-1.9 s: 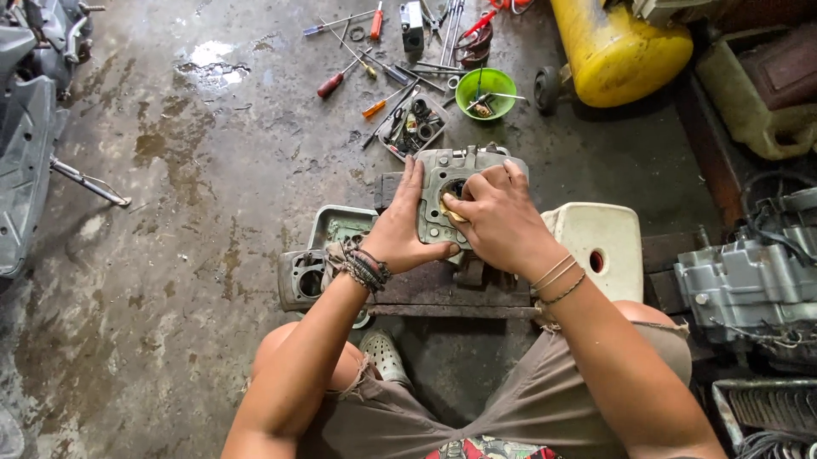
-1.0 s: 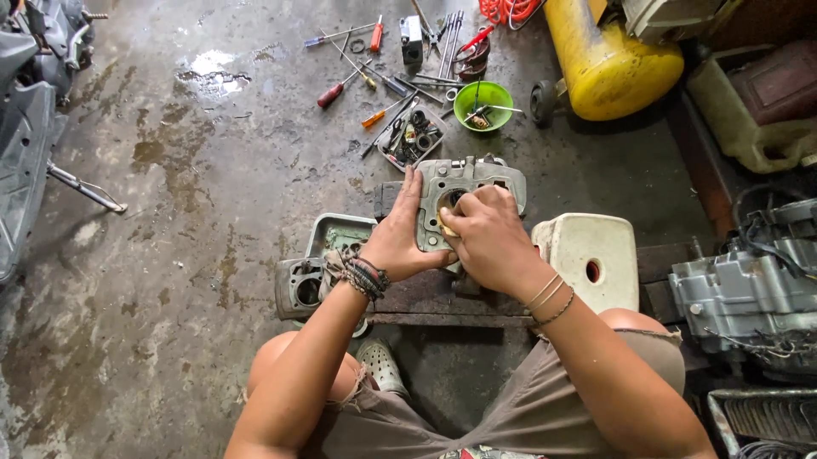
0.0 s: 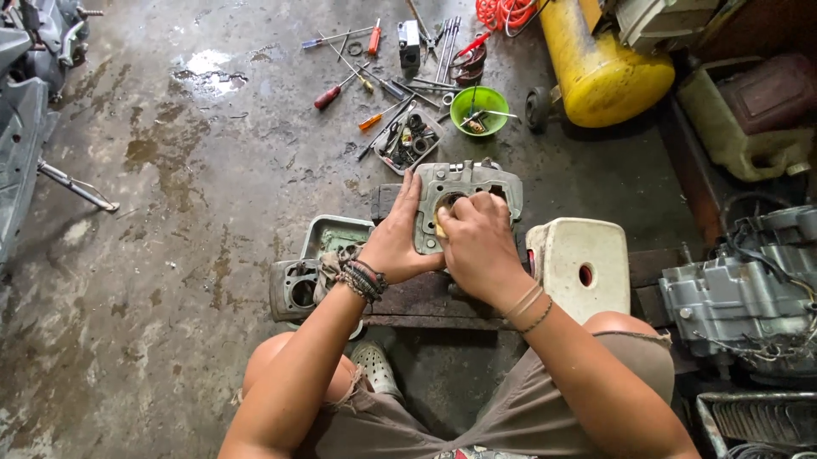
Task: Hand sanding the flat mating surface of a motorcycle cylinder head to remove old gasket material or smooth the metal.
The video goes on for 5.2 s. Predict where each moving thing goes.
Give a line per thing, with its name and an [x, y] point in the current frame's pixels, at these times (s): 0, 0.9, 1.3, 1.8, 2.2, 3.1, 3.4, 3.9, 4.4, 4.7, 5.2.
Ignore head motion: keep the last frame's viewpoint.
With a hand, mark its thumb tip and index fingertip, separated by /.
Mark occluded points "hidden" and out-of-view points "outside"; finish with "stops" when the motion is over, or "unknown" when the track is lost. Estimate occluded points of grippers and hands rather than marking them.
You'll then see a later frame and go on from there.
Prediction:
gray metal motorcycle cylinder head: [466, 212] [463, 213] [466, 212] [466, 213] [467, 212] [466, 212] [465, 214] [464, 215] [459, 214] [457, 214] [447, 211]
small folded piece of sandpaper: [442, 224] [439, 219] [442, 216] [442, 217] [443, 225] [442, 217] [442, 221] [511, 170] [512, 169] [494, 175] [482, 186]
left hand: [451, 259]/[422, 172] [448, 257]/[420, 173] [448, 261]/[423, 175] [446, 257]/[422, 171] [448, 255]/[422, 170] [448, 257]/[421, 172] [451, 257]/[419, 171] [454, 261]/[422, 173] [434, 254]/[420, 168] [422, 242]/[414, 165] [408, 232]/[411, 164]
right hand: [440, 235]/[440, 213] [441, 234]/[443, 206] [444, 228]/[448, 204] [441, 233]/[445, 207] [440, 231]/[441, 214] [444, 232]/[447, 203] [446, 235]/[443, 208] [517, 172]/[506, 189] [522, 162]/[505, 163] [507, 169]/[486, 170] [497, 198]/[472, 196]

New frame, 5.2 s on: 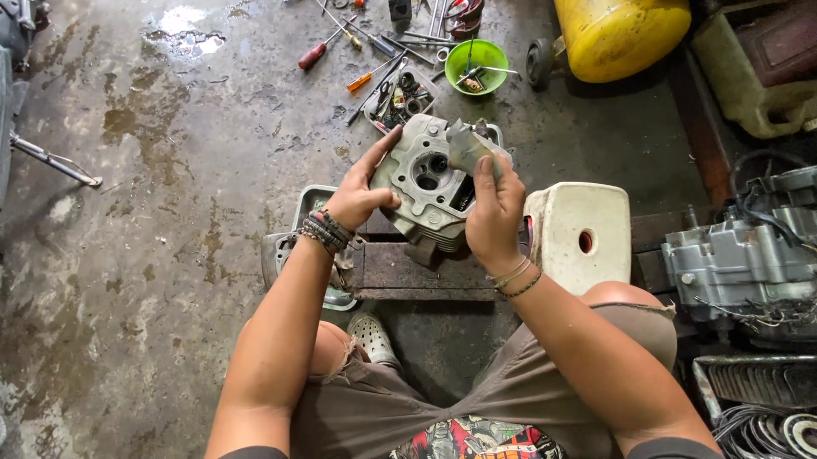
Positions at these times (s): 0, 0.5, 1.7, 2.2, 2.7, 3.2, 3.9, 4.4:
small folded piece of sandpaper: [475, 150] [476, 149] [419, 201] [422, 205] [425, 195] hidden hidden hidden
left hand: [397, 203]/[397, 128] [386, 188]/[394, 131] [390, 187]/[388, 174] [394, 201]/[393, 191] [385, 189]/[391, 206] [382, 189]/[390, 203] [383, 189]/[396, 197] [388, 189]/[393, 195]
right hand: [491, 163]/[464, 163] [496, 151]/[460, 154] [422, 213]/[421, 188] [403, 225]/[426, 180] [426, 220]/[422, 185] [410, 230]/[423, 191] [392, 250]/[414, 183] [393, 246]/[414, 186]

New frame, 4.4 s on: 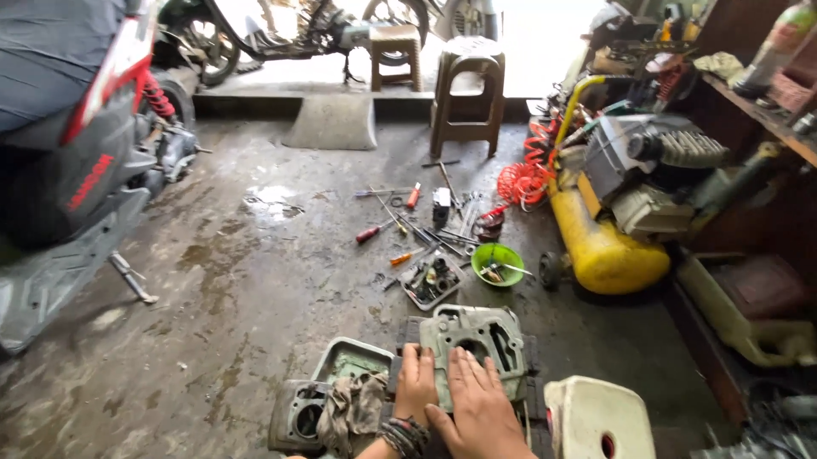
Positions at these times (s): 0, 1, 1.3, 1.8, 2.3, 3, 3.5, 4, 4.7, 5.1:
left hand: [426, 350]/[428, 357] [425, 349]/[431, 360] [421, 353]/[431, 362] [425, 354]/[428, 365] [422, 351]/[427, 363] [436, 343]/[424, 325] stops
right hand: [425, 405]/[450, 352] [442, 398]/[454, 360] [456, 396]/[451, 363] [444, 396]/[451, 352] [455, 392]/[451, 352] [471, 350]/[461, 337] [449, 379]/[457, 350] [450, 386]/[457, 356] [458, 387]/[462, 358] [455, 378]/[460, 347]

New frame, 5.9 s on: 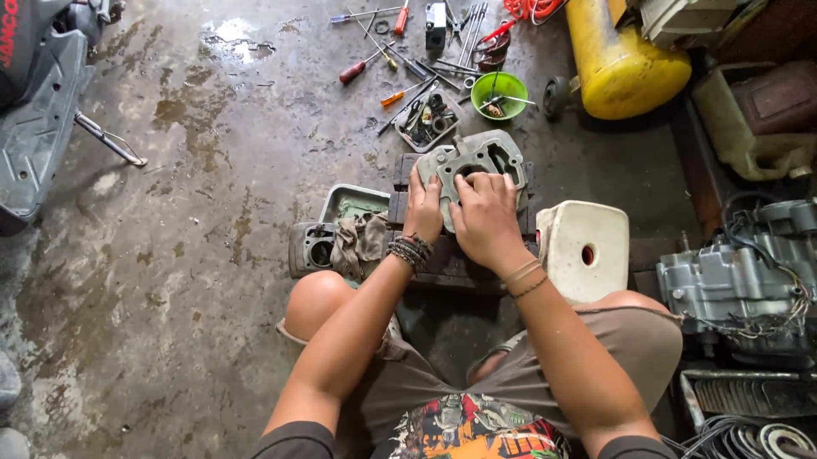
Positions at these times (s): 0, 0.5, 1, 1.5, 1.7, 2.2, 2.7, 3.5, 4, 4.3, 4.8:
small folded piece of sandpaper: hidden hidden hidden [467, 191] [479, 174] [462, 187] hidden hidden hidden hidden hidden
right hand: [450, 206]/[457, 179] [456, 208]/[458, 186] [454, 203]/[458, 177] [475, 205]/[465, 188] [492, 183]/[479, 163] [471, 198]/[463, 190] [465, 198]/[463, 177] [442, 195]/[467, 177] [442, 196]/[466, 176] [442, 191]/[466, 174] [440, 197]/[463, 178]

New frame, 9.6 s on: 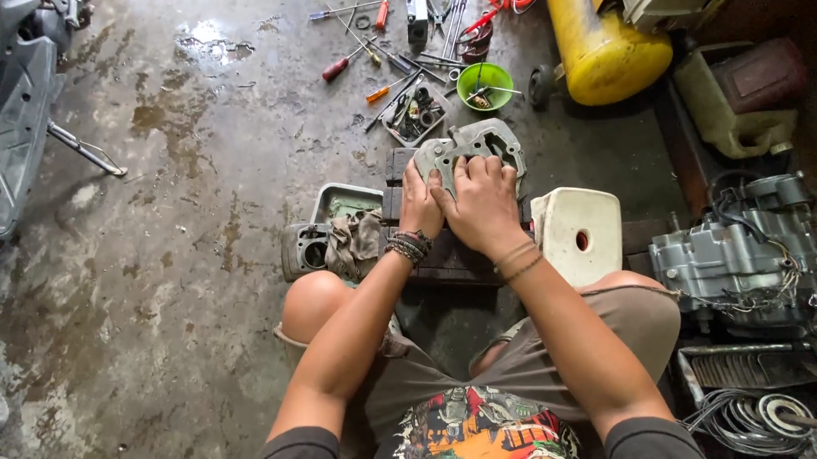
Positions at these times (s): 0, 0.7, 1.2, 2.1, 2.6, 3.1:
left hand: [434, 171]/[417, 157] [433, 171]/[417, 157] [435, 169]/[419, 154] [433, 165]/[423, 144] [437, 158]/[426, 139] [439, 158]/[440, 138]
right hand: [431, 190]/[460, 162] [443, 197]/[459, 172] [490, 171]/[481, 149] [486, 172]/[479, 154] [497, 169]/[488, 150] [504, 150]/[494, 136]

